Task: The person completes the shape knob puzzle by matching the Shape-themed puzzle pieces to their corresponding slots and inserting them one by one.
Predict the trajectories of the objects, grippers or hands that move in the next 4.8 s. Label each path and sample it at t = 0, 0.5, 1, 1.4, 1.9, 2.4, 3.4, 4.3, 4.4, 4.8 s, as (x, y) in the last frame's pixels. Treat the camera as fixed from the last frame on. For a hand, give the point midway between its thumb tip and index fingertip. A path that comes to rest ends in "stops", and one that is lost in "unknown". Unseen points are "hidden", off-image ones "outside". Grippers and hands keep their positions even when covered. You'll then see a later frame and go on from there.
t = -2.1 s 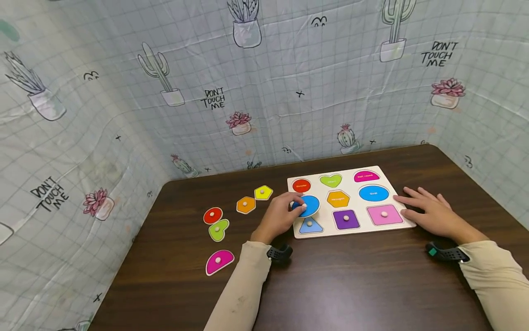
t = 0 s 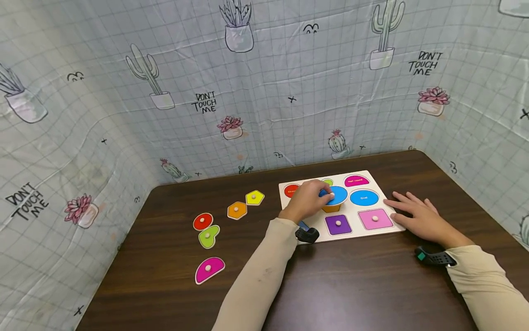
blue oval puzzle piece: (334, 195) (342, 199) (348, 198) (353, 196) (356, 194) (360, 192) (364, 192) stops
left hand: (334, 195) (341, 199) (347, 197) (351, 196) (355, 194) (359, 193) (362, 193) stops

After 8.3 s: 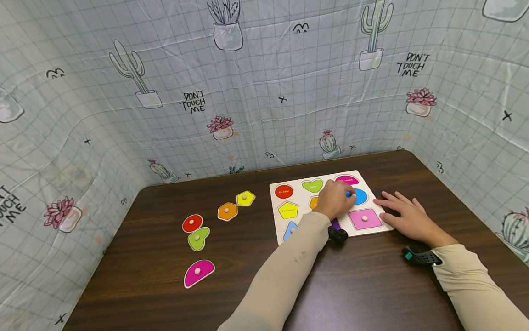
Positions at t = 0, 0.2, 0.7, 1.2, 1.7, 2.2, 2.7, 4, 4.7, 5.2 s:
left hand: (354, 194) (354, 194) (354, 195) (356, 195) (345, 192) (331, 194) (318, 197) (259, 195) (236, 199) (230, 203)

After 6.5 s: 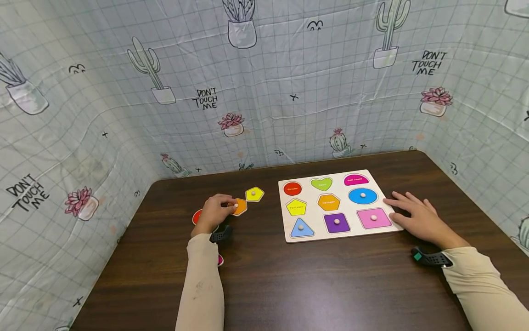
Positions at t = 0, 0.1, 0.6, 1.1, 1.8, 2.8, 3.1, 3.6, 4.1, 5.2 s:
orange hexagon puzzle piece: (237, 207) (237, 207) (235, 207) (233, 199) (241, 195) (248, 193) (252, 192) (267, 190) (285, 192) (306, 192)
left hand: (239, 204) (239, 205) (237, 205) (236, 197) (243, 194) (251, 191) (254, 190) (269, 188) (286, 191) (307, 190)

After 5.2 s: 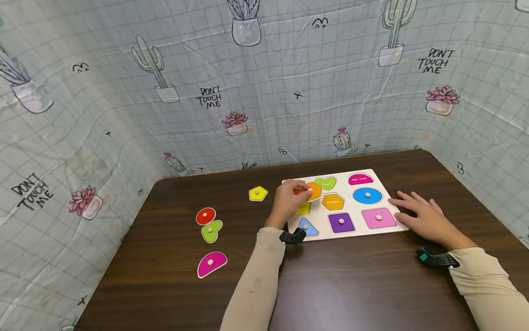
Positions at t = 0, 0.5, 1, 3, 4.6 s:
orange hexagon puzzle piece: (311, 191) (317, 193) (325, 197) (332, 202) (332, 202)
left hand: (312, 189) (318, 192) (325, 196) (333, 200) (333, 199)

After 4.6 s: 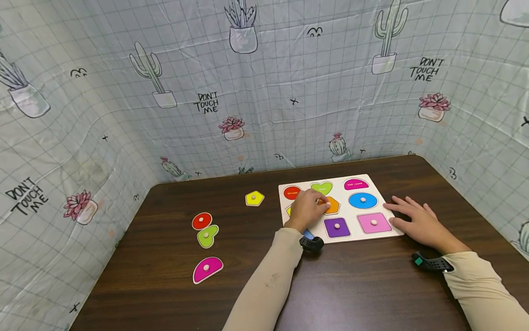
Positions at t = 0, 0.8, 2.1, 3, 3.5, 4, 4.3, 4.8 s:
left hand: (329, 203) (331, 201) (330, 202) (309, 195) (289, 190) (275, 186) (268, 185) (259, 187)

